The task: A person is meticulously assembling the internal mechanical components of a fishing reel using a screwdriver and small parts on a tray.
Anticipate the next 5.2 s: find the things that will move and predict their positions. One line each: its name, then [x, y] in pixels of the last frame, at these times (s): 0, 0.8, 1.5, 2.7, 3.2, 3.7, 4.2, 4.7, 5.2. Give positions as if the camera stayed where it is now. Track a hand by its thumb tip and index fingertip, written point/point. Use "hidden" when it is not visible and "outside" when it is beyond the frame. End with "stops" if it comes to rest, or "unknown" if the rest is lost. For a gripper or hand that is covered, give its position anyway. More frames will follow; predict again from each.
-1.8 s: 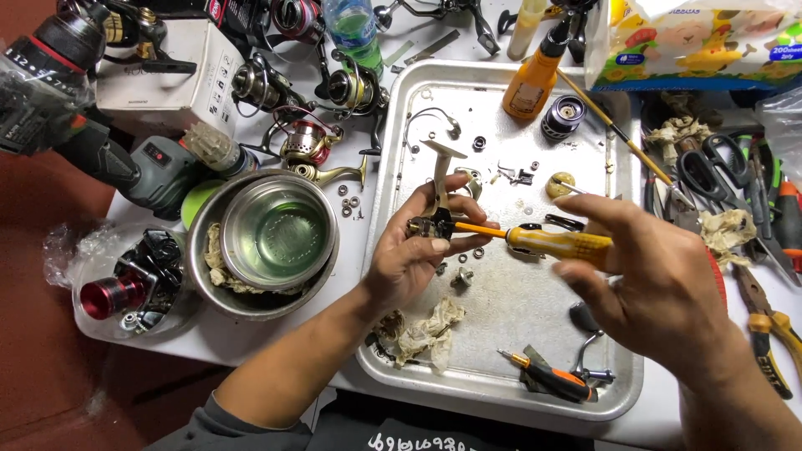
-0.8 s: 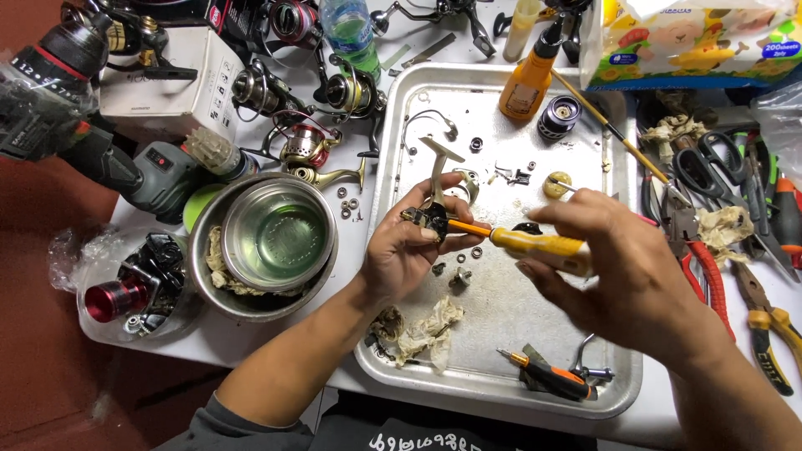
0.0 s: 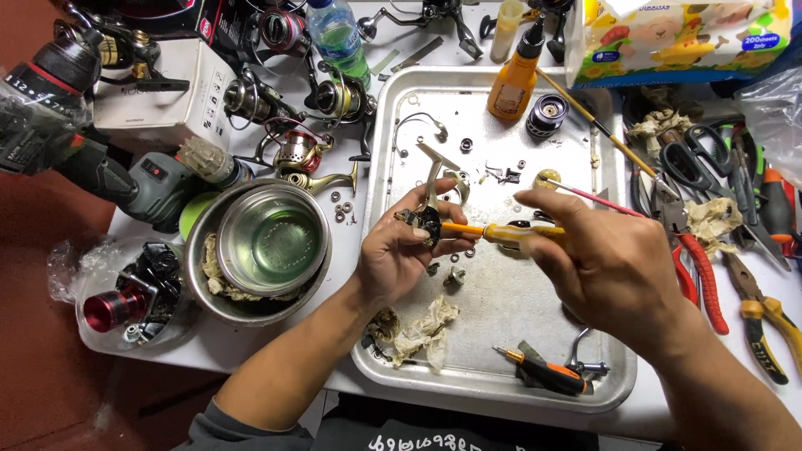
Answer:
champagne fishing reel body: [427, 214] [428, 214] [426, 213] [425, 215] [429, 218] [441, 231] [437, 225] stops
yellow-handled screwdriver: [510, 233] [511, 238] [515, 219] [561, 200] [620, 227] hidden hidden hidden hidden
left hand: [421, 238]/[453, 185] [423, 236]/[450, 187] [422, 232]/[449, 182] [447, 228]/[453, 189] [450, 235]/[454, 194] [466, 244]/[458, 195] [461, 236]/[455, 190] [458, 232]/[454, 190] [411, 200]/[448, 190]
right hand: [527, 246]/[524, 198] [532, 259]/[526, 196] [541, 238]/[529, 197] [589, 214]/[598, 163] [597, 247]/[585, 194] [480, 252]/[473, 243] [588, 259]/[588, 257] [606, 294]/[616, 283] [487, 251]/[495, 229]

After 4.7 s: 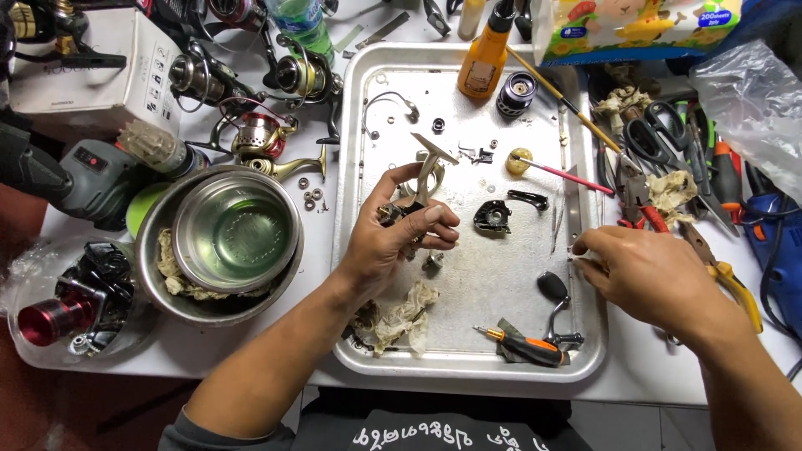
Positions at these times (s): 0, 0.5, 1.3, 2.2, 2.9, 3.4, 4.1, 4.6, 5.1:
champagne fishing reel body: [415, 205] [412, 207] [416, 199] [367, 179] [385, 187] [389, 200] [390, 206] [395, 211] [403, 214]
small silver gear: hidden [411, 226] hidden [372, 194] [388, 204] [388, 217] [387, 223] [389, 228] [397, 230]
left hand: [438, 213]/[430, 171] [388, 181]/[425, 170] [403, 192]/[424, 165] [346, 167]/[362, 134] [363, 173]/[385, 139] [336, 173]/[404, 147] [348, 168]/[407, 139] [357, 175]/[417, 143] [373, 174]/[422, 147]
right hand: [579, 268]/[587, 257] [469, 231]/[476, 207] [422, 217]/[430, 210] [437, 217]/[448, 210] [458, 210]/[458, 190] [562, 140]/[541, 135] [582, 203]/[575, 175] [598, 202]/[592, 176] [571, 204]/[569, 179]

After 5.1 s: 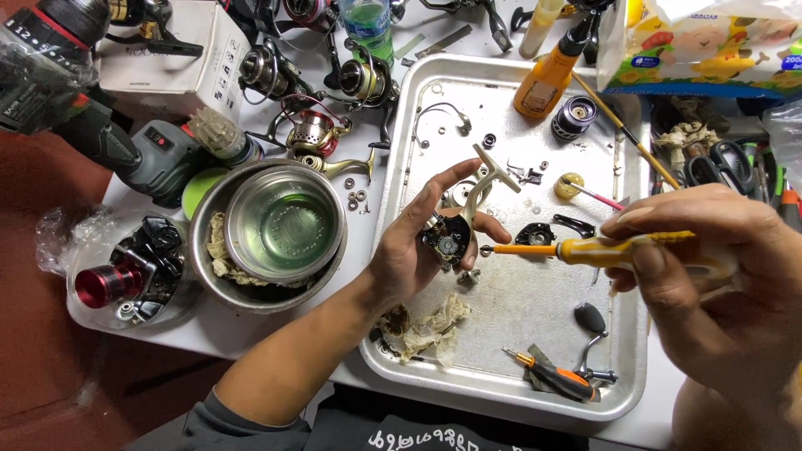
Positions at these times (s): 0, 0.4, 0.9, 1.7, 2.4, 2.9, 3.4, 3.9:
champagne fishing reel body: [455, 229] [458, 229] [455, 226] [438, 206] [423, 195] [433, 209] stops
yellow-handled screwdriver: [599, 252] [550, 250] [523, 260] [510, 252] [493, 241] [502, 253] [506, 238] [519, 229]
left hand: [433, 188]/[481, 165] [440, 192]/[480, 167] [445, 199]/[469, 165] [433, 191]/[441, 148] [433, 195]/[425, 141] [443, 195]/[438, 147] [442, 193]/[436, 144] [440, 191]/[430, 139]
right hand: [645, 246]/[645, 220] [576, 248]/[572, 229] [545, 274]/[537, 258] [508, 273]/[517, 234] [498, 257]/[491, 234] [512, 274]/[512, 239] [517, 258]/[526, 215] [536, 236]/[539, 195]

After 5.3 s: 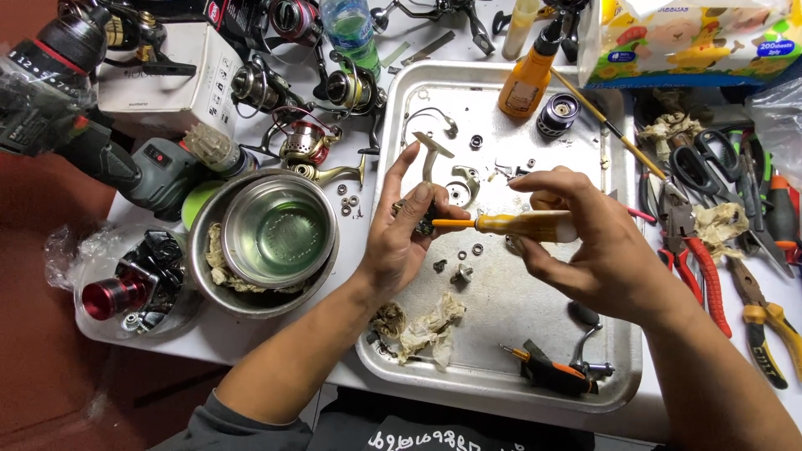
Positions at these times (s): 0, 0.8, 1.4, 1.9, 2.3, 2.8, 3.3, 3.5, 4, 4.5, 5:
champagne fishing reel body: [424, 208] [425, 211] [427, 213] [429, 214] [432, 215] [433, 213] [435, 213] [443, 222] stops
yellow-handled screwdriver: [504, 224] [509, 226] [512, 228] [509, 245] [514, 226] [546, 219] [600, 210] [665, 213] [514, 243] [549, 235] [633, 292]
left hand: [425, 190]/[415, 146] [426, 194]/[423, 148] [422, 190]/[433, 152] [423, 192]/[436, 151] [422, 193]/[439, 155] [441, 208]/[441, 153] [456, 220]/[445, 156] [466, 232]/[456, 165] [471, 232]/[459, 167] [472, 229]/[451, 166] [468, 222]/[454, 168]
right hand: [519, 249]/[517, 191] [529, 248]/[532, 176] [522, 251]/[537, 170] [534, 271]/[511, 207] [541, 248]/[536, 196] [580, 242]/[576, 216] [624, 228]/[667, 175] [659, 229]/[669, 179] [480, 249]/[484, 232] [516, 228]/[511, 218] [616, 306]/[624, 289]

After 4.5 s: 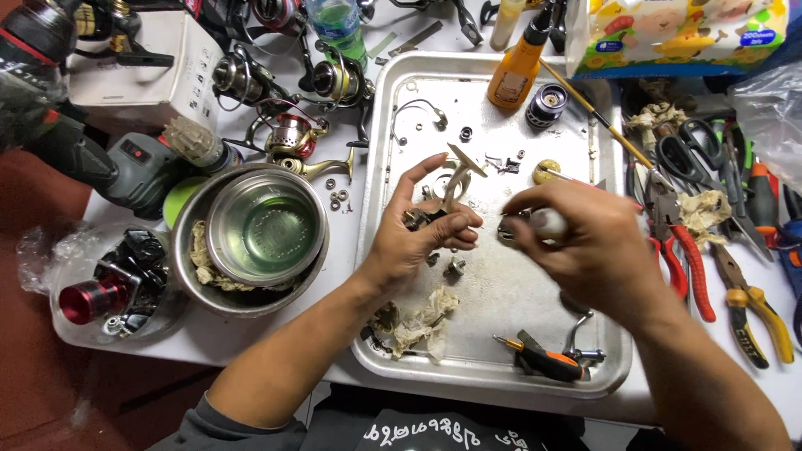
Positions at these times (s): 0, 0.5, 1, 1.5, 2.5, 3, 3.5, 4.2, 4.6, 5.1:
champagne fishing reel body: [439, 214] [441, 213] [438, 221] [435, 219] [409, 204] [411, 207] [413, 211] [420, 219] [435, 229] [441, 233]
yellow-handled screwdriver: [544, 224] [622, 280] [645, 268] [645, 264] hidden hidden [482, 294] stops
metal tweezers: [582, 238] [582, 238] [582, 238] [582, 238] [582, 238] [582, 238] [582, 238] [520, 245] [471, 252] [470, 252]
small silver gear: hidden hidden hidden [430, 234] [406, 218] [407, 220] [411, 226] [416, 234] [427, 246] [433, 248]
left hand: [465, 220]/[442, 157] [461, 214]/[445, 159] [438, 198]/[447, 160] [417, 182]/[450, 161] [375, 168]/[407, 139] [377, 170]/[410, 139] [388, 177]/[421, 148] [394, 183]/[434, 155] [408, 193]/[451, 163] [424, 197]/[457, 169]
right hand: [510, 218]/[505, 209] [606, 293]/[614, 277] [618, 277]/[625, 254] [658, 238]/[631, 204] [456, 305]/[444, 286] [451, 315]/[438, 286] [586, 232]/[604, 244] [582, 220]/[599, 234] [470, 260]/[467, 247] [472, 257]/[466, 243]

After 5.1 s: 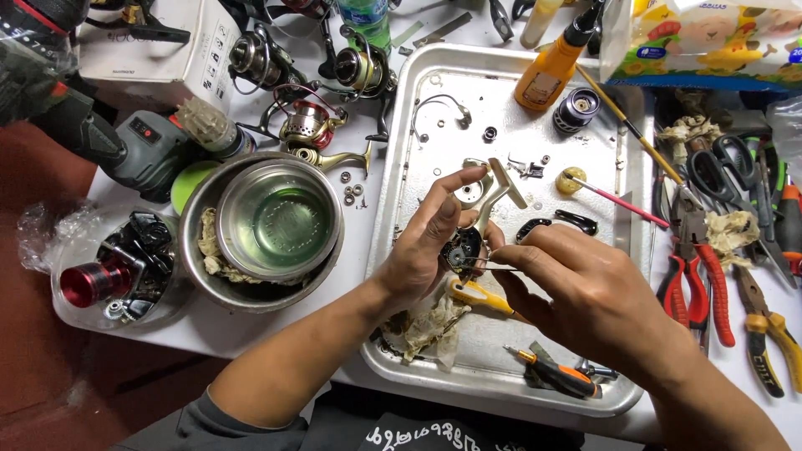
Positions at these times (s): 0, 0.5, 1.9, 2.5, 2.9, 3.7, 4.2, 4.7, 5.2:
metal tweezers: [499, 266] [502, 258] [492, 269] [519, 251] [524, 252] [534, 256] [536, 261] [521, 274] [526, 311]
small silver gear: [456, 257] [454, 254] [459, 256] [485, 240] [490, 239] [494, 250] [495, 251] [499, 258] [502, 265]
left hand: [453, 204]/[486, 174] [448, 197]/[481, 170] [455, 202]/[488, 177] [476, 240]/[482, 166] [479, 245]/[484, 165] [484, 254]/[490, 169] [482, 255]/[493, 173] [490, 275]/[504, 181] [488, 279]/[493, 173]
right hand: [499, 271]/[494, 256] [501, 268]/[487, 229] [491, 272]/[499, 269] [522, 262]/[529, 246] [529, 265]/[535, 252] [530, 269]/[541, 253] [525, 275]/[533, 259] [516, 285]/[503, 260] [525, 297]/[515, 269]

